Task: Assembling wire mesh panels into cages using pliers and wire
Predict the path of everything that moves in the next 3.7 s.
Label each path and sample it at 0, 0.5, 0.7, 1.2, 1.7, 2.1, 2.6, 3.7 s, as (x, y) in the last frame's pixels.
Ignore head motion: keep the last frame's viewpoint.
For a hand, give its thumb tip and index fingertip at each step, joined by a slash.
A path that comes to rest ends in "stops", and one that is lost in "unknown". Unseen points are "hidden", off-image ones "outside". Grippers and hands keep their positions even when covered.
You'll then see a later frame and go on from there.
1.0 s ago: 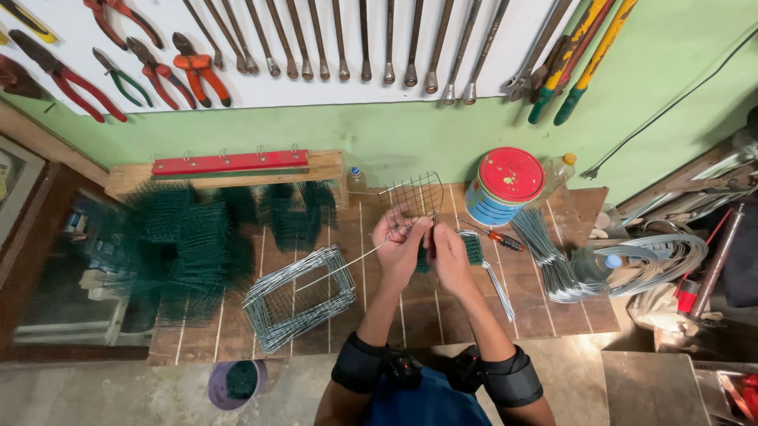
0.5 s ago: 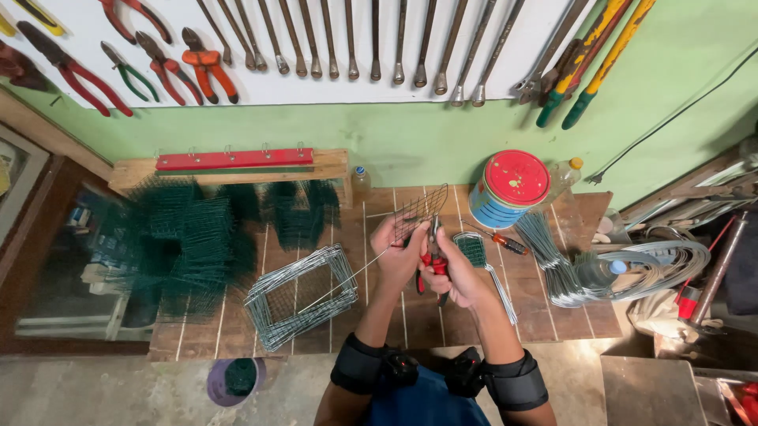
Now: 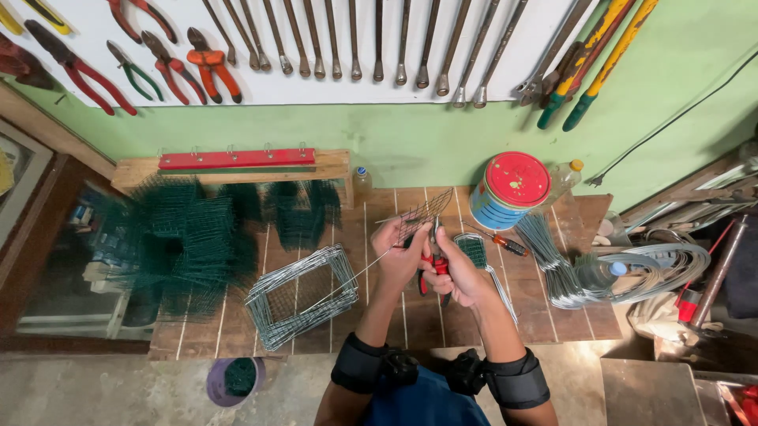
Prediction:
wire mesh panel with long wire stem: (422, 214) (411, 205) (423, 210) (431, 213) (437, 224) (422, 208) (413, 207) (406, 210)
left hand: (428, 227)/(423, 219) (422, 224)/(413, 213) (427, 225)/(420, 215) (432, 226)/(427, 217) (436, 230)/(433, 218) (428, 226)/(419, 213) (425, 227)/(410, 209) (422, 231)/(403, 211)
right hand: (442, 227)/(432, 257) (440, 229)/(424, 253) (446, 230)/(428, 256) (450, 230)/(434, 257) (449, 231)/(440, 259) (441, 232)/(430, 259) (436, 235)/(430, 261) (438, 239)/(441, 244)

